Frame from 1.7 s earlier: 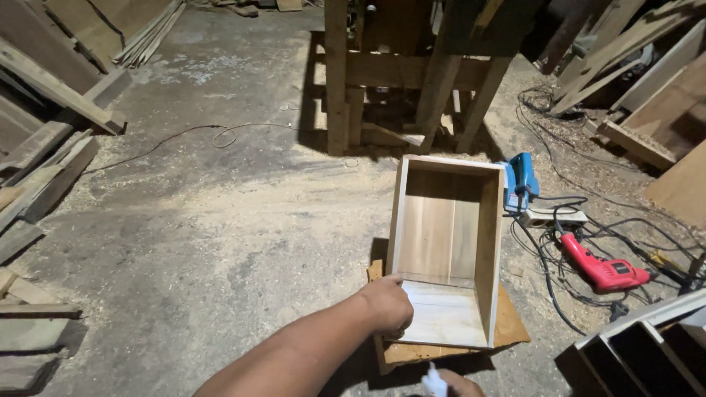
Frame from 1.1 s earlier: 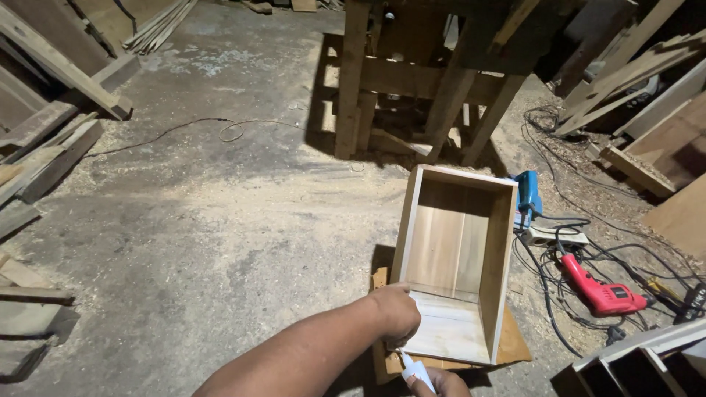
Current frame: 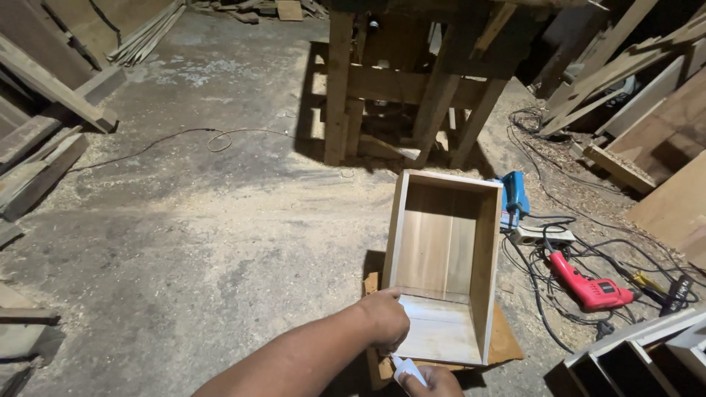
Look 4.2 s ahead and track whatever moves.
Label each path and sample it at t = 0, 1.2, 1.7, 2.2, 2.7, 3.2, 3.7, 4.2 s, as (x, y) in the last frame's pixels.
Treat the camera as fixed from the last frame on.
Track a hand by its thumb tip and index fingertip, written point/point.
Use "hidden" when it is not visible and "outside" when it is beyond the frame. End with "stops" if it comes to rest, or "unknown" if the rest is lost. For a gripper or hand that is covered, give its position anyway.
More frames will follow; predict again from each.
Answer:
open wooden drawer box: (441, 266) (445, 265) (451, 269) (458, 263) (458, 269) stops
small white glue bottle: (408, 372) (449, 347) (468, 355) (501, 373) outside outside outside outside
left hand: (387, 347)/(386, 347) (389, 343)/(386, 346) (400, 346)/(394, 342) (388, 367)/(395, 360) (392, 370)/(403, 360) (398, 367)/(401, 365) (394, 367)/(400, 362) (380, 384)/(393, 376)
right hand: (407, 378)/(406, 387) (443, 353)/(434, 339) (452, 349)/(439, 344) (464, 368)/(450, 349) outside outside outside outside

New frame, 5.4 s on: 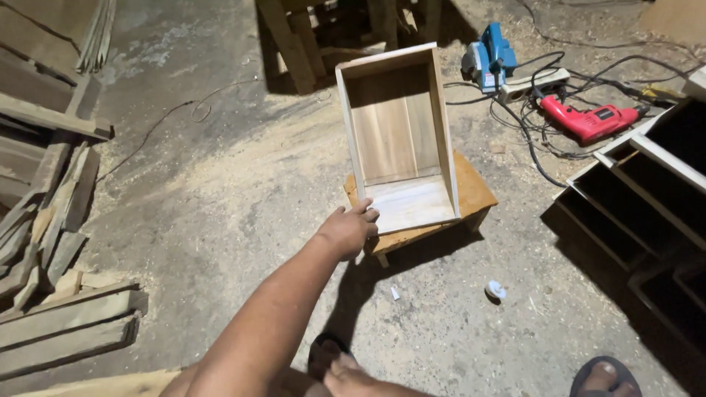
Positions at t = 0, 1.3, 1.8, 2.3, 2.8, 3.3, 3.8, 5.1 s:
open wooden drawer box: (397, 140) (400, 139) (398, 141) (401, 143) (399, 141) (401, 145) (399, 145) (442, 149)
left hand: (360, 240)/(370, 237) (365, 239)/(371, 233) (362, 241)/(370, 229) (364, 236)/(367, 233) (382, 242)/(375, 227) (419, 224)/(415, 204) (414, 210)/(414, 190) (388, 206)/(401, 181)

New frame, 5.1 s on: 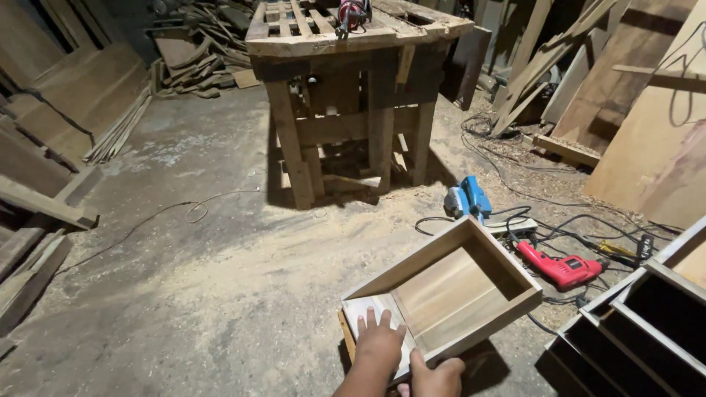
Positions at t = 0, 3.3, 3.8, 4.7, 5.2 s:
left hand: (389, 355)/(400, 326) (407, 367)/(388, 310) (410, 362)/(386, 311) (383, 357)/(389, 328) (369, 348)/(366, 338)

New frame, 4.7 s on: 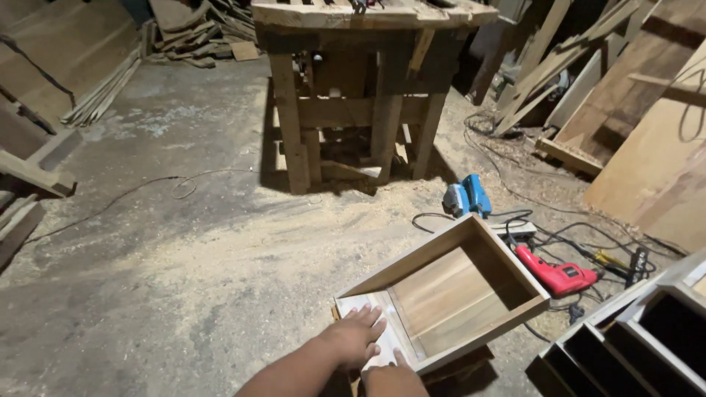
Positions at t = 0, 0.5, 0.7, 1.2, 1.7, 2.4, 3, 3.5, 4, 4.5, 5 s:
left hand: (376, 353)/(383, 323) (361, 342)/(358, 331) (368, 346)/(366, 325) (385, 339)/(380, 309) (391, 331)/(385, 305) (386, 331)/(386, 304) (389, 328)/(387, 302) (387, 329)/(388, 304) (394, 331)/(385, 301) (403, 332)/(387, 299) (408, 353)/(387, 303)
right hand: (370, 381)/(376, 371) (368, 376)/(380, 362) (370, 374)/(383, 355) (375, 374)/(387, 379) (388, 380)/(394, 347) (387, 383)/(396, 362) (391, 381)/(399, 362) (395, 372)/(397, 353) (394, 364)/(403, 356) (425, 379)/(425, 370) (452, 362)/(455, 358)

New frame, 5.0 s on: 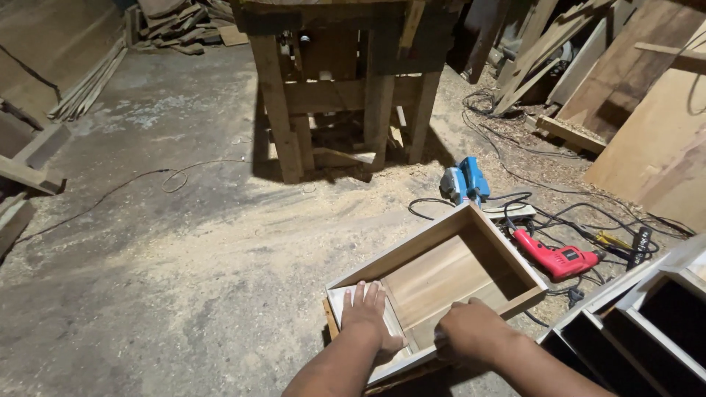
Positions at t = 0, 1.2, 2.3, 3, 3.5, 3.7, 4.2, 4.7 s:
small white glue bottle: hidden hidden hidden hidden hidden hidden (454, 310) (430, 310)
left hand: (402, 344)/(381, 293) (404, 348)/(380, 316) (390, 353)/(380, 299) (388, 355)/(375, 310) (388, 351)/(375, 311) (387, 350)/(376, 305) (390, 344)/(385, 299) (397, 341)/(385, 294)

